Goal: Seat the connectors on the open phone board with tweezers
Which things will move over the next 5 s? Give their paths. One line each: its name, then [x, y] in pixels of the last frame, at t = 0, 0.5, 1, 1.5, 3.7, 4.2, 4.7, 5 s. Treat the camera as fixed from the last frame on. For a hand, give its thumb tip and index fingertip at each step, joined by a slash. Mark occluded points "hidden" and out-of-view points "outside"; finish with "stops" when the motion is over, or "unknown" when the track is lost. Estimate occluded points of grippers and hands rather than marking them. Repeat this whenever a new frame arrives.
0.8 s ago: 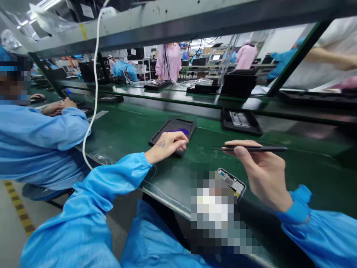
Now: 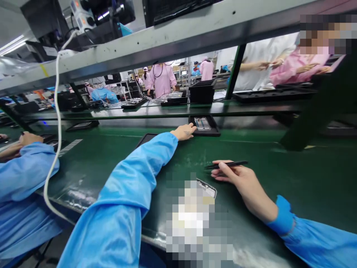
black tweezers: [228, 165] [234, 162] [231, 158] [213, 172] [220, 197] [235, 190] [201, 153] [202, 154]
black tray with phone frame: [204, 124] [202, 134] [188, 152] [188, 151] [184, 190] [187, 202] stops
left hand: [192, 137]/[193, 132] [190, 144]/[194, 140] [170, 156]/[172, 155] [167, 176]/[168, 172] [153, 154]/[153, 156] [178, 161]/[179, 164] [174, 154]/[179, 162] [175, 154]/[179, 163]
right hand: [217, 161]/[212, 163] [225, 157]/[218, 160] [225, 152]/[225, 158] [206, 175]/[201, 167] [215, 203]/[201, 188] [218, 189]/[207, 180] [190, 153]/[190, 152] [188, 156]/[187, 155]

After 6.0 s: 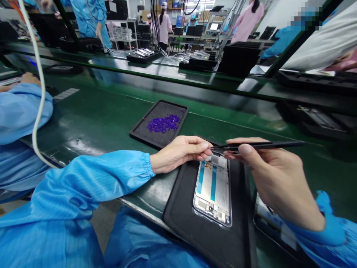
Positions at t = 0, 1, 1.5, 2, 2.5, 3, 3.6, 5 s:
black tweezers: [259, 145] [249, 144] [252, 142] [244, 140] [241, 149] [241, 152] [243, 150] [326, 131]
tiny purple connector: [211, 147] [211, 152] [212, 150] [209, 150] [207, 155] [207, 156] [207, 155] hidden
left hand: [213, 144]/[211, 148] [216, 148]/[213, 151] [215, 143]/[214, 152] [204, 158]/[209, 151] [200, 162]/[204, 158] [200, 163]/[204, 160] [200, 162]/[203, 159] outside/[195, 245]
right hand: [236, 142]/[229, 141] [234, 139]/[225, 144] [239, 138]/[230, 141] [227, 139]/[225, 143] [221, 149]/[218, 149] [220, 152]/[215, 150] [223, 150]/[219, 149] [307, 125]/[290, 129]

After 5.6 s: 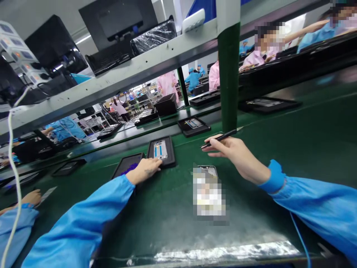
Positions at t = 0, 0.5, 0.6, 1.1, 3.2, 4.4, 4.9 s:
black tweezers: [219, 138] [213, 156] [214, 155] [219, 143] hidden [200, 154] [198, 153]
black tray with phone frame: [161, 151] [152, 137] [146, 139] stops
black tray with yellow-tabbed phone frame: [194, 125] [194, 125] [192, 127] [176, 141] [158, 196] stops
left hand: [159, 170]/[159, 166] [172, 142]/[171, 136] [187, 139]/[186, 134] [166, 152]/[166, 149] [121, 182]/[119, 186] [179, 165]/[184, 169] [178, 163]/[182, 169]
right hand: [207, 138]/[205, 142] [202, 158]/[197, 160] [202, 156]/[198, 158] [202, 146]/[201, 146] unknown

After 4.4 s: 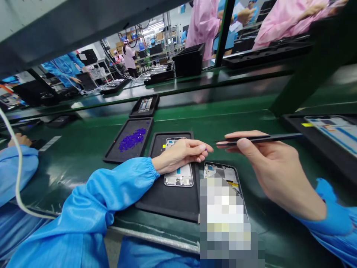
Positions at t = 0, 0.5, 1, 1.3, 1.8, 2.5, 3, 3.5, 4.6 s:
black tweezers: [259, 138] [253, 137] [245, 142] [244, 141] [245, 141] [246, 133] [248, 133] [245, 160] [236, 173]
tiny purple connector: [210, 149] [209, 149] [208, 154] [207, 154] [207, 153] [216, 147] [219, 146] [210, 164] [205, 165]
left hand: [212, 146]/[212, 151] [212, 144]/[210, 151] [215, 153]/[210, 159] [215, 149]/[210, 159] [215, 148]/[210, 157] [207, 140]/[213, 150] [209, 144]/[211, 153] [202, 160]/[207, 164] [202, 162]/[206, 168]
right hand: [233, 137]/[226, 136] [231, 138]/[223, 141] [223, 145]/[218, 150] [224, 144]/[219, 149] [224, 144]/[219, 149] [233, 131]/[229, 139] [235, 130]/[230, 139] [225, 161]/[221, 163] [219, 172]/[212, 167]

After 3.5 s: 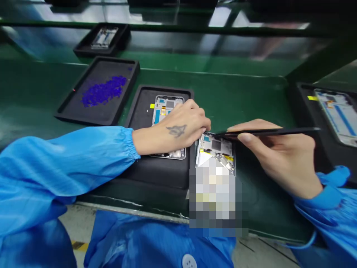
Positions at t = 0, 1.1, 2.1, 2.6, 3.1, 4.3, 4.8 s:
black tweezers: [267, 132] [249, 148] [260, 133] [262, 132] [263, 131] [260, 132] [260, 134]
left hand: [203, 127]/[205, 132] [202, 129]/[204, 136] [203, 129]/[204, 136] [203, 129]/[204, 137] [202, 128]/[204, 135] [196, 131]/[212, 140] [197, 133]/[210, 140]
right hand: [236, 131]/[229, 133] [224, 144]/[217, 138] [231, 132]/[223, 129] [231, 131]/[224, 129] [232, 131]/[225, 128] [235, 132]/[224, 133] [236, 133]/[224, 132]

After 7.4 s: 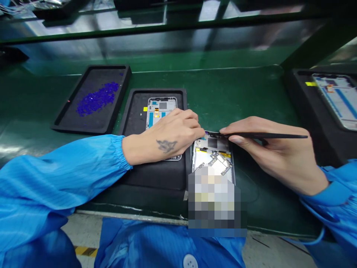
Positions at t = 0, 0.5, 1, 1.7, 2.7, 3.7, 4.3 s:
black tweezers: [261, 136] [268, 128] [258, 124] [287, 116] [306, 118] [290, 116] [289, 116]
tiny purple connector: [209, 133] [211, 133] [208, 133] [213, 129] [219, 122] [216, 124] [215, 125]
left hand: [195, 135]/[198, 138] [195, 135]/[199, 137] [195, 134]/[198, 137] [213, 122]/[208, 123] [225, 126]/[215, 121] [212, 126]/[215, 122] [215, 126]/[214, 123]
right hand: [227, 137]/[220, 135] [232, 130]/[222, 131] [229, 126]/[221, 130] [248, 116]/[234, 120] [260, 114]/[245, 115] [251, 115]/[237, 116] [250, 115]/[238, 115]

